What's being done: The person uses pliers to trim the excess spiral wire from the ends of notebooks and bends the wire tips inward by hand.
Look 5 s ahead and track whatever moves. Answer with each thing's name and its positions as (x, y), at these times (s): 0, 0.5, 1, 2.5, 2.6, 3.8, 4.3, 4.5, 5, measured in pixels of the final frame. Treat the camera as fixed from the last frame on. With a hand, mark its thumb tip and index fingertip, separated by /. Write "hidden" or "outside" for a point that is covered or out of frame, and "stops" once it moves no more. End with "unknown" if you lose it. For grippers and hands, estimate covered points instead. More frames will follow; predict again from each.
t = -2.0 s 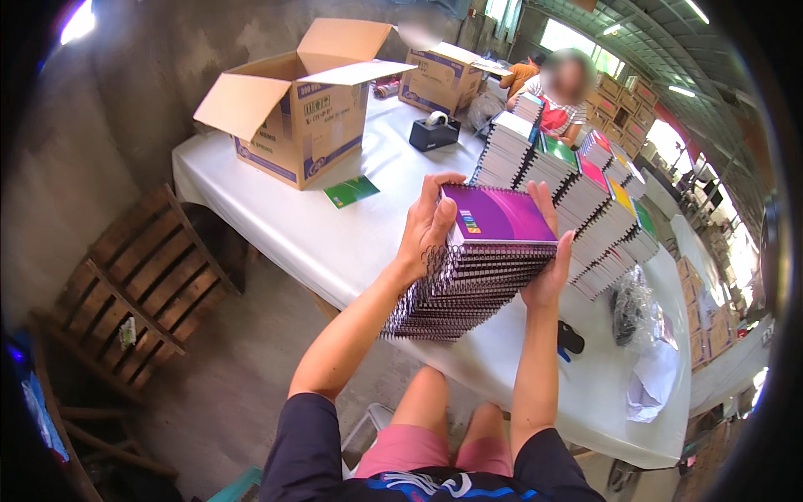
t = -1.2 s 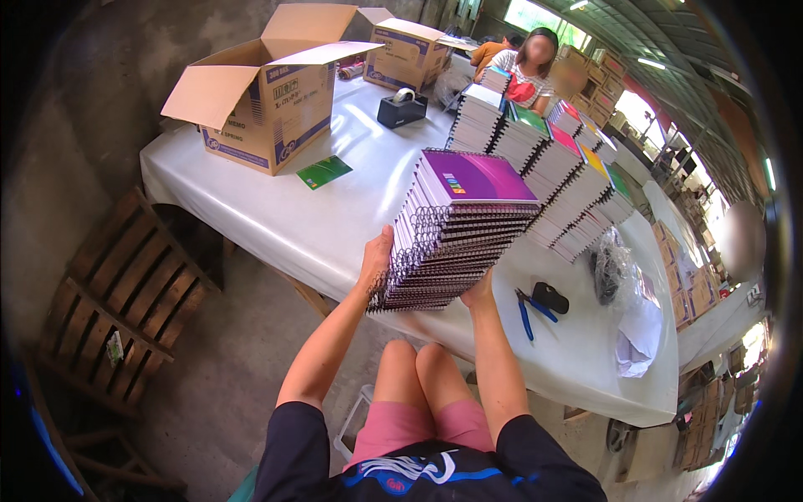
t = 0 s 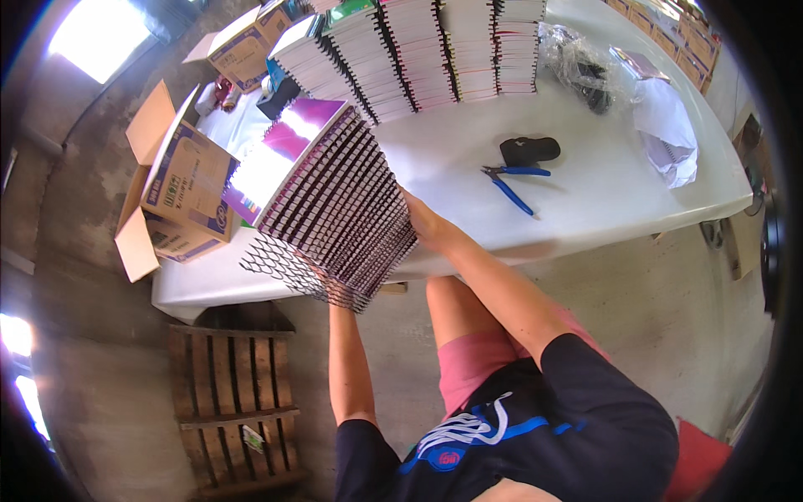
stack of purple spiral notebooks: (326, 205) (325, 207) (322, 208) (318, 186) (317, 187) (346, 220) stops
blue-handled pliers: (508, 179) (508, 179) (508, 179) (508, 179) (508, 179) (447, 277) (407, 283) stops
left hand: (312, 242)/(342, 224) (287, 223)/(316, 208) (289, 217)/(316, 204) (293, 220)/(322, 202) (294, 222)/(321, 205) (371, 283)/(372, 284) stops
right hand: (391, 175)/(361, 189) (413, 263)/(410, 219) (406, 253)/(404, 229) (386, 276)/(402, 189) (386, 276)/(402, 189) (455, 276)/(446, 248) (423, 284)/(410, 264) (420, 286)/(410, 269) (417, 284)/(413, 271)

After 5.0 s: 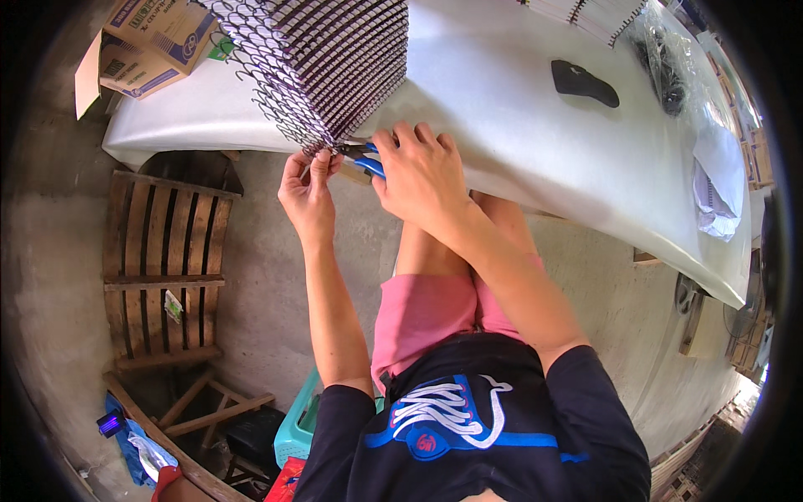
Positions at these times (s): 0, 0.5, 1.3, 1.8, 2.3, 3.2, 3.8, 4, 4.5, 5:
blue-handled pliers: (364, 156) (379, 149) (372, 151) (369, 146) (377, 150) (363, 144) (369, 137) (362, 140) (374, 135) (367, 133)
bunch of black spiral wire offcuts: hidden hidden (306, 172) (306, 175) (322, 184) (329, 178) (302, 172) (300, 174) (301, 188) (296, 178)
left hand: (321, 151)/(323, 152) (324, 154)/(327, 153) (320, 160)/(316, 154) (315, 160)/(314, 150) (308, 180)/(318, 169) (303, 141)/(317, 138) (313, 138)/(320, 135) (312, 138)/(318, 137) (313, 150)/(303, 134) (306, 148)/(308, 135)
right hand: (386, 168)/(388, 149) (396, 164)/(393, 139) (397, 166)/(392, 145) (384, 163)/(385, 131) (392, 165)/(387, 136) (384, 160)/(376, 127) (382, 156)/(380, 123) (381, 158)/(374, 125) (386, 151)/(381, 117) (383, 152)/(375, 115)

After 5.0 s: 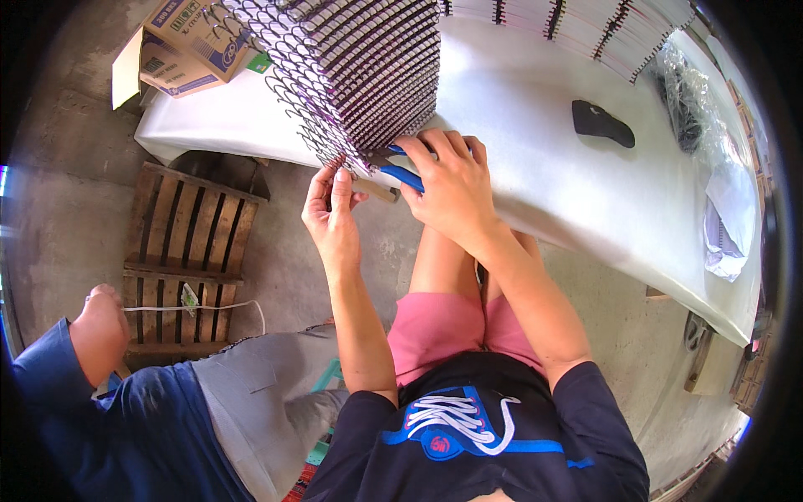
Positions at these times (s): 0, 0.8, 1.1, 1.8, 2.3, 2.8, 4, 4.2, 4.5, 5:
blue-handled pliers: (397, 163) (407, 162) (399, 161) (402, 155) (387, 162) (404, 154) (408, 144) (395, 143) (391, 153) (592, 185)
bunch of black spiral wire offcuts: (329, 198) (345, 208) (348, 204) (333, 187) (332, 185) (329, 198) (319, 181) (317, 182) (316, 185) (546, 195)
left hand: (340, 171)/(342, 159) (320, 189)/(336, 179) (326, 174)/(340, 166) (345, 155)/(342, 149) (337, 156)/(340, 149) (313, 180)/(323, 154) (332, 146)/(332, 141) (331, 150)/(329, 142) (326, 157)/(321, 147) (543, 167)/(563, 168)
right hand: (410, 181)/(405, 146) (420, 178)/(414, 143) (414, 178)/(409, 141) (418, 171)/(411, 136) (408, 174)/(401, 151) (419, 175)/(411, 134) (421, 164)/(413, 125) (409, 164)/(402, 123) (406, 166)/(397, 135) (589, 200)/(601, 174)

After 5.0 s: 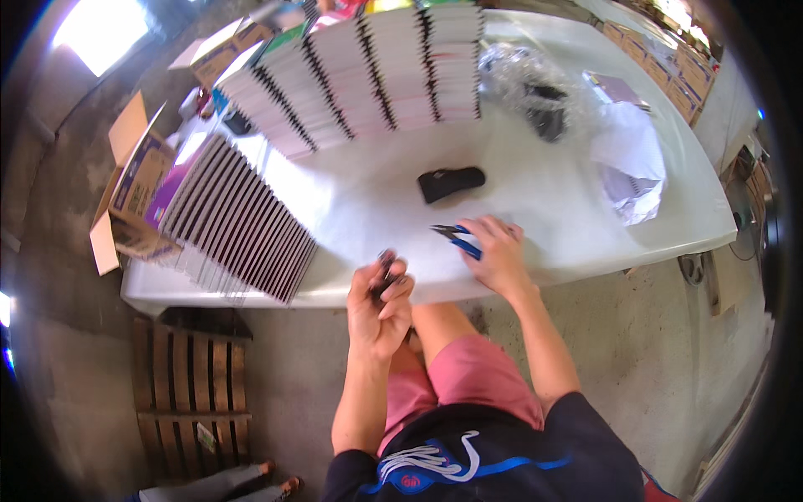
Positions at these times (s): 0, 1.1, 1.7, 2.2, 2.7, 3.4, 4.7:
blue-handled pliers: (459, 237) (553, 219) (294, 392) (349, 380) (319, 389) (334, 387) (284, 399)
left hand: (372, 260)/(388, 253) (520, 154)/(534, 146) (299, 380)/(309, 368) (346, 372)/(353, 373) (322, 387)/(318, 384) (334, 385)/(335, 383) (265, 401)/(267, 388)
right hand: (464, 250)/(462, 224) (542, 228)/(551, 202) (293, 389)/(287, 379) (345, 342)/(346, 341) (355, 311)/(358, 298) (348, 353)/(346, 352) (683, 127)/(705, 123)

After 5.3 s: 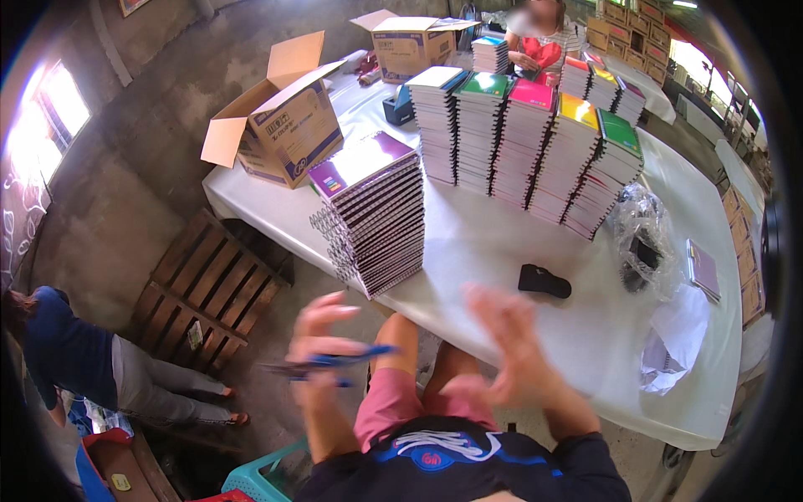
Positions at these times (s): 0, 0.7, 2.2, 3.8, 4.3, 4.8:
blue-handled pliers: (329, 363) (400, 350) (391, 283) stops
left hand: (338, 377)/(351, 346) (400, 358)/(395, 336) (353, 262)/(355, 265) stops
right hand: (461, 368)/(477, 293) (397, 370)/(415, 318) (401, 299)/(398, 270) (395, 299)/(397, 276) (397, 288)/(398, 264) (401, 285)/(397, 268)

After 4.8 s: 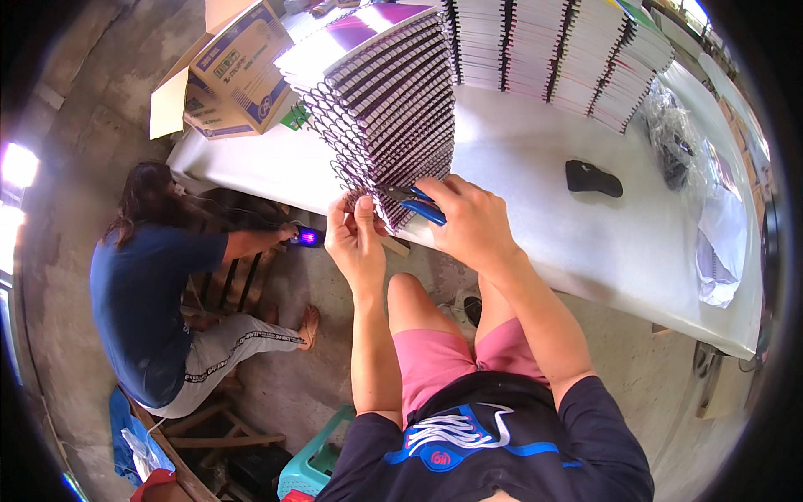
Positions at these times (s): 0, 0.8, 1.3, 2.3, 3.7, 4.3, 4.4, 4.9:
blue-handled pliers: (418, 202) (445, 206) (453, 203) (420, 191) (430, 188) (453, 184) (459, 185) (465, 198)
bunch of black spiral wire offcuts: (350, 216) (382, 246) (371, 235) (347, 212) (368, 226) (375, 247) (370, 243) (350, 258)
left hand: (362, 197)/(363, 195) (376, 230)/(381, 222) (368, 214)/(354, 192) (357, 183)/(356, 180) (377, 195)/(362, 187) (352, 221)/(370, 208) (346, 222)/(365, 205) (331, 233)/(341, 221)
right hand: (433, 209)/(424, 187) (454, 219)/(445, 184) (460, 219)/(452, 181) (432, 204)/(425, 172) (437, 190)/(426, 171) (444, 196)/(446, 163) (451, 197)/(453, 163) (463, 213)/(460, 176)

